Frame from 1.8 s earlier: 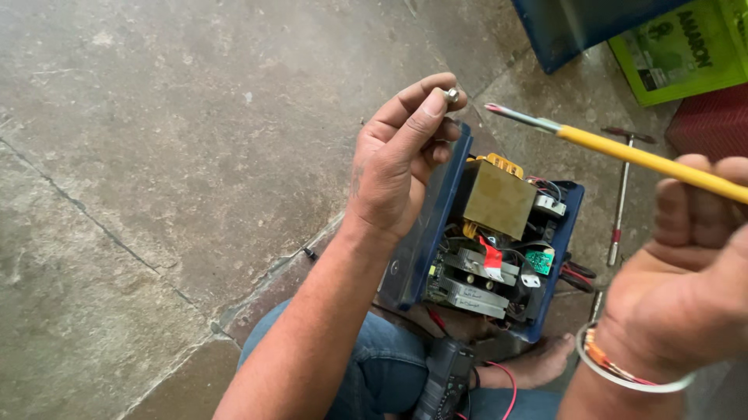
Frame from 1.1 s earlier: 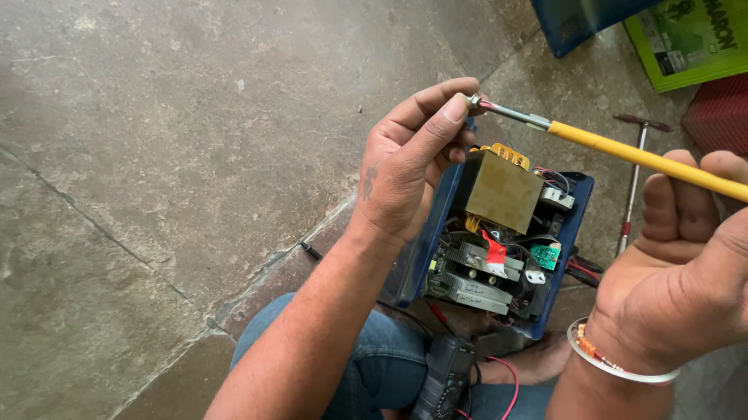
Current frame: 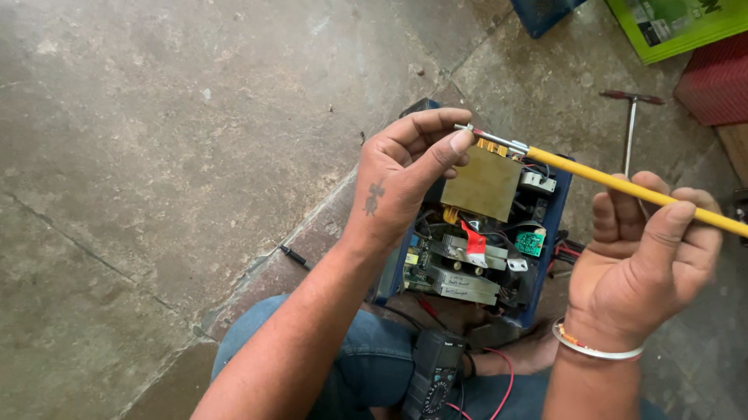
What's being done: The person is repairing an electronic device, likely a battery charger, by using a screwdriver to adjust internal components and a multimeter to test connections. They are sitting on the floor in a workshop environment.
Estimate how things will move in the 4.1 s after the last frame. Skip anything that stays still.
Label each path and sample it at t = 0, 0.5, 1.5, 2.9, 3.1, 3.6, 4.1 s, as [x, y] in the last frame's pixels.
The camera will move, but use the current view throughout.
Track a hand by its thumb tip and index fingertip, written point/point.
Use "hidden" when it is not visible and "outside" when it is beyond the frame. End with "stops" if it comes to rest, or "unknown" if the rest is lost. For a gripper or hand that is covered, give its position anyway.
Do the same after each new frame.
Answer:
yellow screwdriver with green handle: [672, 204] [662, 215] [660, 260] [671, 232] [681, 232] [693, 234] [697, 250]
small metal screw: [464, 127] [481, 150] [502, 208] hidden hidden hidden hidden
left hand: [462, 138]/[469, 118] [481, 164]/[483, 142] [500, 216]/[498, 201] [522, 217]/[534, 202] [513, 218]/[514, 212] [463, 229]/[458, 233] [454, 230]/[446, 233]
right hand: [682, 211]/[673, 206] [672, 225]/[663, 215] [662, 262]/[653, 262] [690, 252]/[674, 242] [701, 249]/[683, 241] [710, 244]/[688, 240] [710, 257]/[694, 254]

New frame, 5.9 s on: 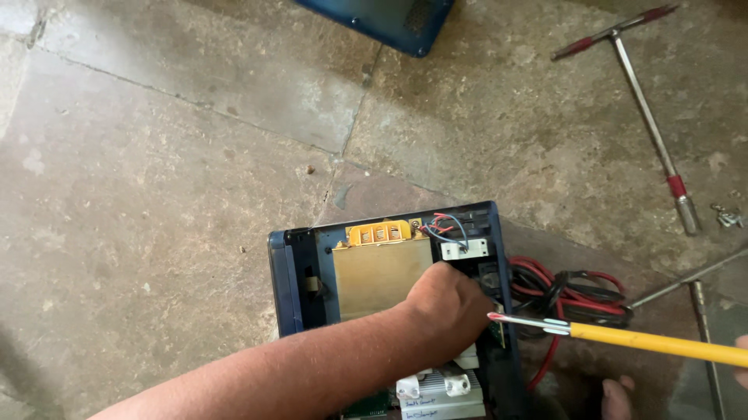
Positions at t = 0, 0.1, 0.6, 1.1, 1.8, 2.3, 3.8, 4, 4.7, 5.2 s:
yellow screwdriver with green handle: [730, 356] [733, 356] outside outside outside outside outside outside outside outside
left hand: [460, 325]/[460, 326] [462, 323]/[461, 326] [447, 313]/[442, 312] [445, 315]/[444, 310] [438, 319]/[443, 304] [437, 314]/[442, 301] [437, 283]/[433, 280] [446, 291]/[445, 289] [451, 291]/[447, 289] [440, 291]/[442, 288]
right hand: outside/[740, 316] outside/[739, 318] outside outside outside outside outside outside outside outside

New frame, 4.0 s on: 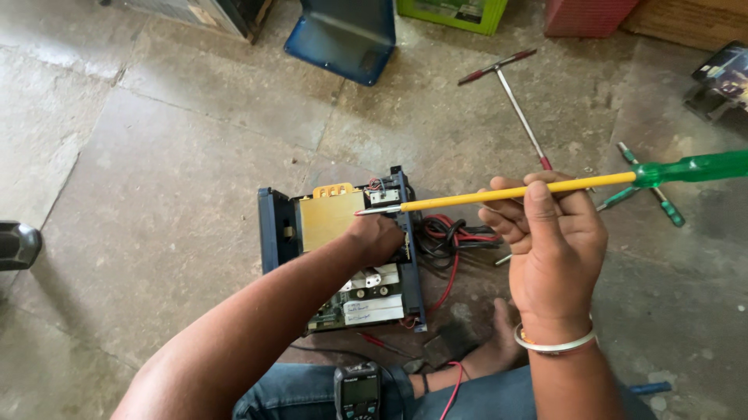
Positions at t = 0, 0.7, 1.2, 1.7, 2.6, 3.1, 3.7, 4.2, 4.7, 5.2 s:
yellow screwdriver with green handle: [559, 187] [556, 187] [552, 186] [547, 183] [540, 182] [538, 183] [530, 180] [518, 176] [456, 182] [420, 227]
left hand: [387, 246]/[388, 248] [390, 246]/[389, 247] [383, 247]/[386, 247] [380, 259]/[383, 253] [388, 247]/[389, 247] [387, 247]/[384, 248] [396, 240]/[393, 243] [391, 243]/[391, 244] [351, 212]/[358, 200] [346, 204]/[353, 191]
right hand: [539, 186]/[532, 176] [547, 185]/[536, 186] [540, 183]/[532, 178] [534, 183]/[527, 175] [527, 180]/[520, 173] [524, 182]/[517, 175] [516, 179]/[512, 173] [498, 176]/[497, 167] [433, 188]/[434, 182] [409, 223]/[408, 220]

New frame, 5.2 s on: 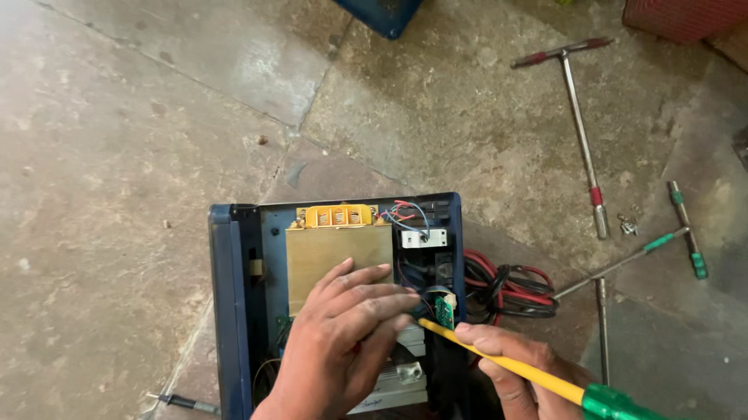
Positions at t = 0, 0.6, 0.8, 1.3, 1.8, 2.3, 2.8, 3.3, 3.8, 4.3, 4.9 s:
yellow screwdriver with green handle: [514, 366] [501, 369] [486, 376] outside [495, 414] outside outside outside [502, 401] [508, 405] [495, 396]
left hand: [399, 319]/[412, 297] [392, 323]/[403, 302] [408, 348]/[416, 324] [436, 407]/[438, 372] [434, 381]/[437, 364] [429, 392]/[443, 369] [423, 386]/[435, 351] [430, 380]/[435, 359] [409, 365]/[433, 337] [393, 349]/[423, 330] [399, 345]/[418, 326]
right hand: [492, 351]/[485, 339] [481, 362]/[472, 345] [466, 372]/[463, 355] outside/[451, 405] outside/[467, 397] outside/[454, 415] outside/[457, 401] outside/[460, 391] [468, 405]/[472, 374] [482, 396]/[483, 368] [478, 397]/[476, 370]

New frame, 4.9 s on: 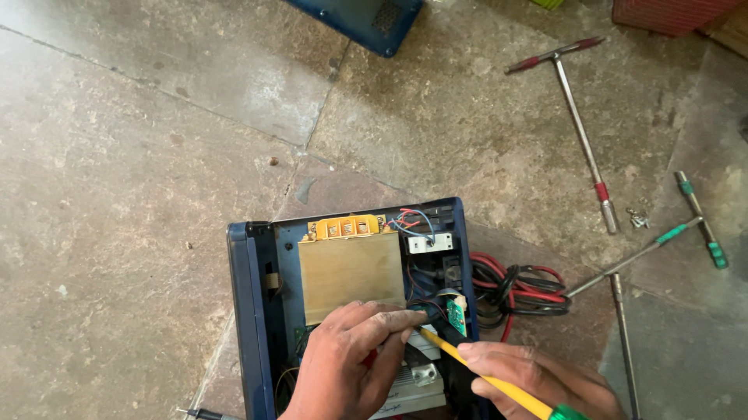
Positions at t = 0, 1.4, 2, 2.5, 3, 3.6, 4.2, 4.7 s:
yellow screwdriver with green handle: [497, 381] [452, 399] outside [474, 415] outside [467, 418] outside outside
left hand: [401, 335]/[419, 317] [440, 379]/[430, 352] [439, 398]/[429, 375] [438, 380]/[431, 358] [434, 381]/[429, 358] [437, 382]/[429, 364] [433, 384]/[433, 362] [434, 375]/[419, 363]
right hand: [480, 383]/[477, 357] [449, 407]/[454, 382] outside/[448, 414] outside/[460, 402] outside/[463, 416] [448, 419]/[464, 402] outside outside/[457, 413]

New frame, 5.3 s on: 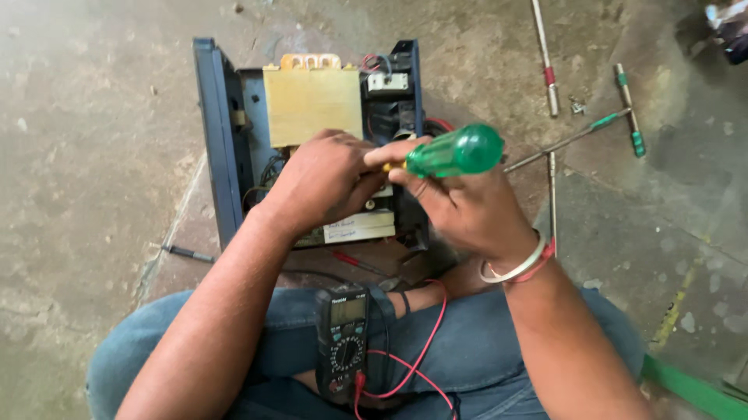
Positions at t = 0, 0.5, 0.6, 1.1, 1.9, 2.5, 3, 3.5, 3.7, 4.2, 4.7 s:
yellow screwdriver with green handle: [395, 166] [405, 151] [405, 156] [403, 157] [396, 161] [394, 163] [394, 168] [394, 138] [389, 155] [18, 135] [136, 93]
T-wrench with blue handle: [553, 219] [553, 219] [553, 219] [553, 219] [553, 219] [553, 219] [553, 219] [553, 219] [553, 219] [553, 219] [577, 187]
left hand: [385, 178]/[382, 164] [388, 173]/[385, 165] [388, 175]/[385, 166] [392, 177]/[388, 168] [414, 169]/[414, 144] [396, 178]/[399, 156] [431, 188]/[428, 135] [406, 164]/[410, 133] [409, 177]/[406, 150] [510, 218]/[509, 234] [129, 114]/[119, 101]
right hand: [395, 173]/[386, 153] [388, 158]/[399, 141] [384, 163]/[395, 146] [420, 175]/[444, 86] [444, 163]/[493, 111] [444, 174]/[475, 109] [434, 176]/[461, 109] [433, 138]/[457, 69] [401, 167]/[453, 70] [555, 172]/[568, 179] [590, 156]/[586, 151]

